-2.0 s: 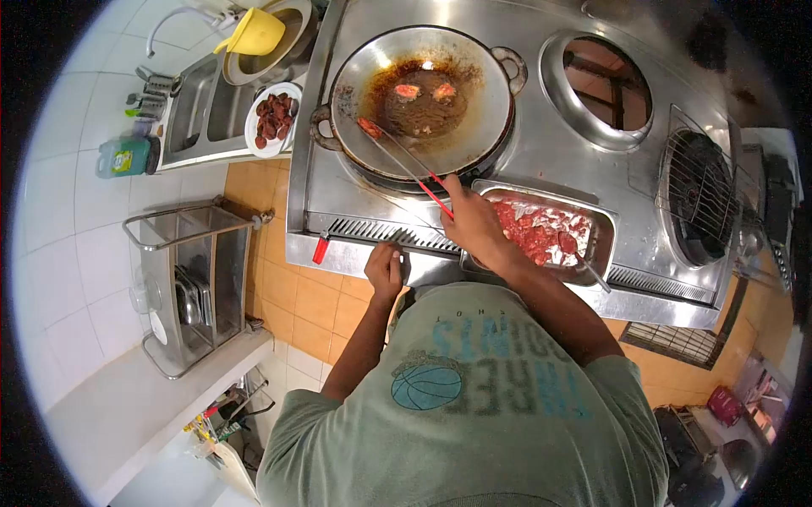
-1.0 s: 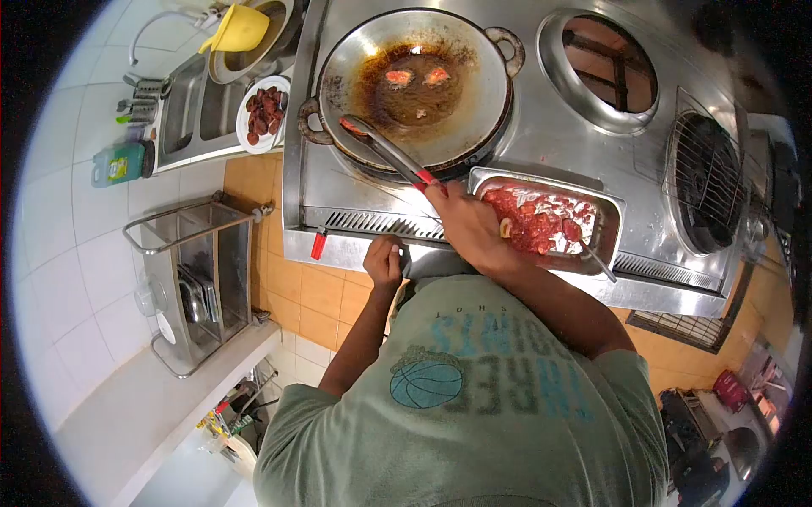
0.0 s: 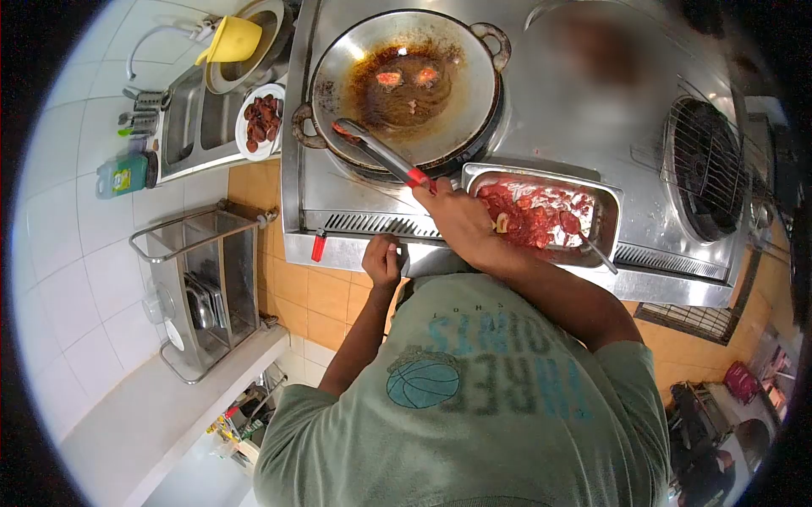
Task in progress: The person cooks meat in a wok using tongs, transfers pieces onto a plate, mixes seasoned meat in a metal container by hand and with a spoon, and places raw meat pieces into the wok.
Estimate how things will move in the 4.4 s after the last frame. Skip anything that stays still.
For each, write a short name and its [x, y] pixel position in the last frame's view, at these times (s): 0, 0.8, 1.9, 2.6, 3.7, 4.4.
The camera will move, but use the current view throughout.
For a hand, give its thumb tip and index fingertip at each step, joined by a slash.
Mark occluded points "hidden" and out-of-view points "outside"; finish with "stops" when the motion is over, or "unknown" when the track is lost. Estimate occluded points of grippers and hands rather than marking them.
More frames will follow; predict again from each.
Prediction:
metal tongs with red handles: [388, 158] [388, 158] [408, 165] [411, 170] [265, 186] [235, 145]
browned fried meat piece: [344, 129] [343, 129] [359, 134] [360, 144] [215, 183] [216, 147]
left hand: [391, 243]/[396, 243] [391, 243]/[396, 243] [393, 241]/[397, 240] [391, 244]/[394, 243] [340, 266]/[353, 258] [267, 285]/[279, 279]
right hand: [434, 200]/[429, 194] [436, 201]/[429, 193] [454, 208]/[447, 199] [463, 214]/[455, 202] [323, 198]/[305, 186] [256, 148]/[245, 141]

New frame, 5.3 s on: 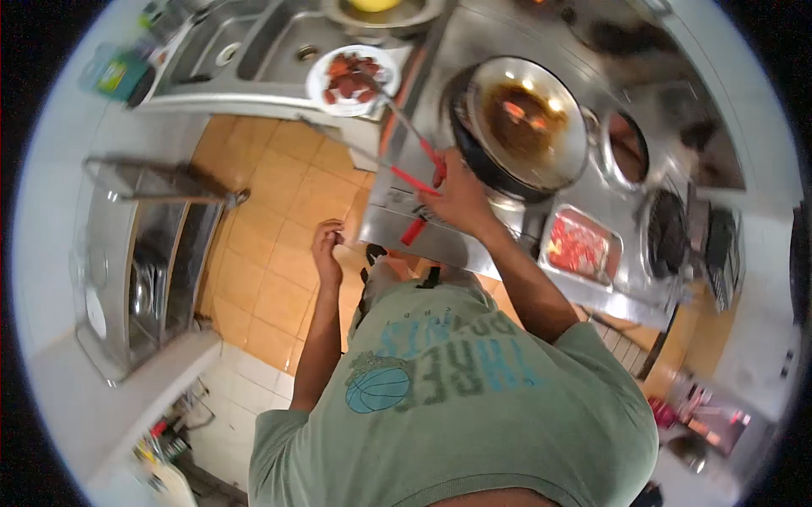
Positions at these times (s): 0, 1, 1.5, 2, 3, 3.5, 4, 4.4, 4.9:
metal tongs with red handles: [391, 147] [584, 159] [577, 164] [572, 167] [587, 153] [580, 162] [570, 156] [590, 142] [588, 136]
orange half-fried meat piece: [538, 124] [538, 124] [543, 128] [550, 131] [586, 157] stops
left hand: [330, 232]/[342, 229] [476, 232]/[472, 230] stops
right hand: [421, 194]/[439, 158] [598, 198]/[605, 182] [597, 201]/[602, 184] [586, 206]/[594, 188] [611, 195]/[603, 190] [607, 190]/[599, 193] [593, 179]/[587, 182] [614, 165]/[607, 170] [617, 158]/[610, 162]

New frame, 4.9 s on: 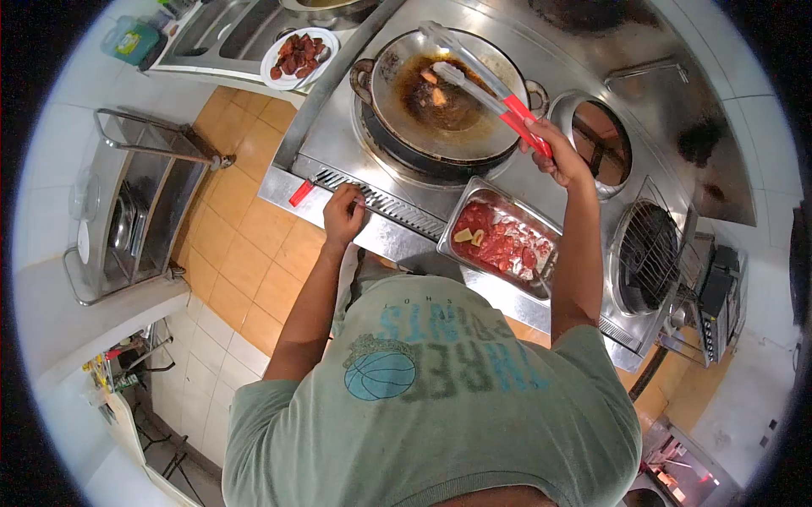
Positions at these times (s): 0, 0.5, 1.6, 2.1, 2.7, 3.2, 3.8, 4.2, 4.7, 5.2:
metal tongs with red handles: [491, 93] [479, 112] [427, 171] [409, 177] [339, 193] [285, 208] [294, 189] [317, 195] stops
metal spoon: hidden hidden [547, 298] [552, 278] [551, 271] [554, 275] [527, 257] [515, 247] [534, 253] [521, 270]
orange half-fried meat piece: [439, 96] [431, 90] [463, 97] stops
left hand: [362, 200]/[360, 199] [362, 201]/[361, 199] [409, 232]/[421, 226] [439, 229]/[432, 221] [360, 244]/[335, 226] [293, 252]/[270, 229] [304, 233]/[269, 202] [327, 206]/[297, 179] [445, 226]/[451, 214] [438, 235]/[444, 222]
right hand: [530, 118]/[530, 128] [515, 138]/[523, 150] [419, 240]/[436, 233] [525, 280]/[532, 270] [549, 285]/[551, 279] [552, 277]/[557, 272] [525, 268]/[527, 261] [512, 264]/[513, 250] [530, 261]/[531, 255] [522, 272]/[525, 271]

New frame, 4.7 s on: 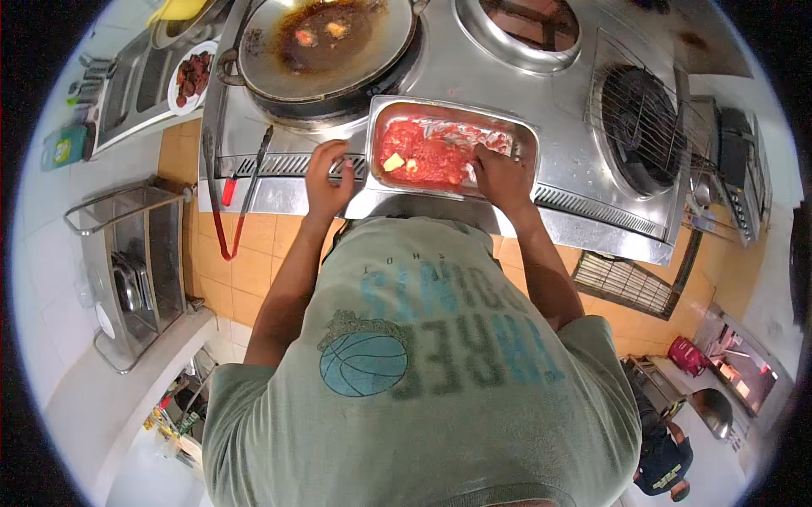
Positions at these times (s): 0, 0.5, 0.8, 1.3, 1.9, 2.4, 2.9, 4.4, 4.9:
metal spoon: [462, 151] [460, 176] [442, 163] [425, 179] [451, 163] [435, 157] [444, 162] [453, 161] [451, 167]
left hand: [348, 162]/[347, 146] [354, 173]/[353, 158] [352, 173]/[351, 158] [353, 173]/[352, 159] [353, 173]/[353, 161] stops
right hand: [475, 162]/[476, 155] [475, 179]/[480, 176] [458, 173]/[461, 168] [444, 182]/[449, 177] [463, 168]/[463, 158] [454, 160]/[453, 152] [459, 161]/[461, 157] [462, 166]/[464, 160] [458, 169]/[464, 168]

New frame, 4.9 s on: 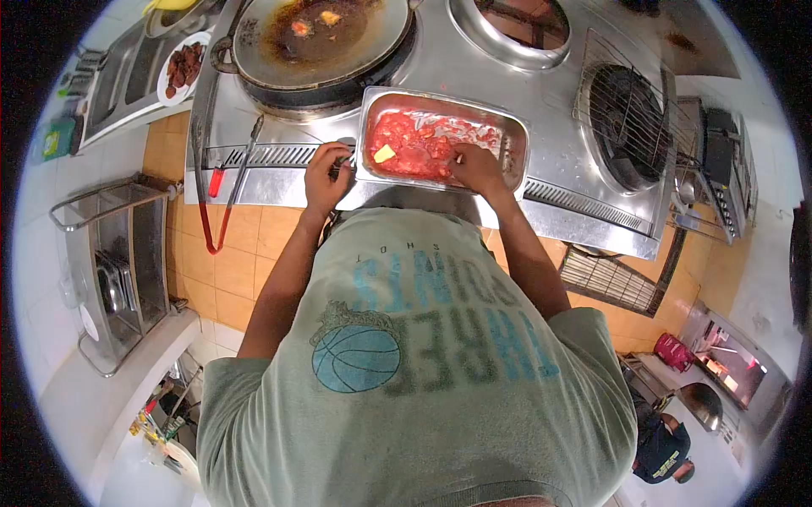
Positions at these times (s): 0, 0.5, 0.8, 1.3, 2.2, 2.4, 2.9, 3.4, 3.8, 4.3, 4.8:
metal spoon: [444, 157] [458, 152] [450, 153] [461, 143] [448, 148] [434, 156] [433, 142] [447, 155] [456, 159] stops
heap of red marinated raw meat: [414, 148] [415, 149] [415, 149] [416, 148] [414, 149] [411, 149] [412, 149] [420, 150] [430, 154] stops
left hand: [346, 162]/[347, 154] [346, 162]/[347, 154] [346, 161]/[347, 154] [346, 161]/[347, 154] [347, 161]/[348, 154] [347, 161]/[347, 154] [347, 162]/[349, 154] [395, 162]/[395, 151] [401, 167]/[407, 156] [406, 169]/[413, 155] [409, 170]/[412, 154]
right hand: [449, 160]/[455, 160] [475, 154]/[476, 153] [461, 163]/[463, 161] [465, 146]/[471, 144] [457, 150]/[462, 150] [442, 157]/[445, 155] [448, 149]/[452, 150] [461, 162]/[463, 158] [468, 163]/[470, 162] stops

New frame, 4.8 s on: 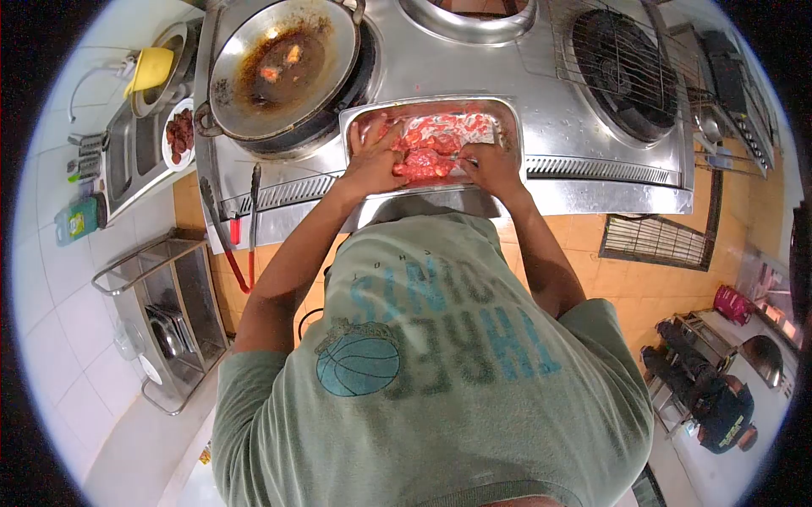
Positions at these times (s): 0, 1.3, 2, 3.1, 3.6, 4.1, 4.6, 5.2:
metal spoon: [450, 157] [442, 159] [442, 159] [440, 165] [435, 160] [428, 156] [429, 153] [449, 165]
small raw red meat piece: hidden [392, 166] [385, 154] [302, 86] [308, 84] [307, 80] [295, 69] [295, 69]
heap of red marinated raw meat: [424, 157] [419, 158] [414, 157] [406, 154] stops
left hand: [401, 181]/[401, 164] [388, 179]/[394, 160] [382, 168]/[380, 153] [305, 93]/[298, 83] [304, 92]/[300, 76] [302, 83]/[298, 69] [166, 31]/[162, 17] [307, 120]/[304, 89]
right hand: [460, 161]/[462, 156] [455, 164]/[457, 158] [455, 164]/[456, 158] [450, 171]/[451, 163] [447, 166]/[451, 163] [445, 166]/[445, 155] [444, 159]/[444, 150] [465, 174]/[463, 167]

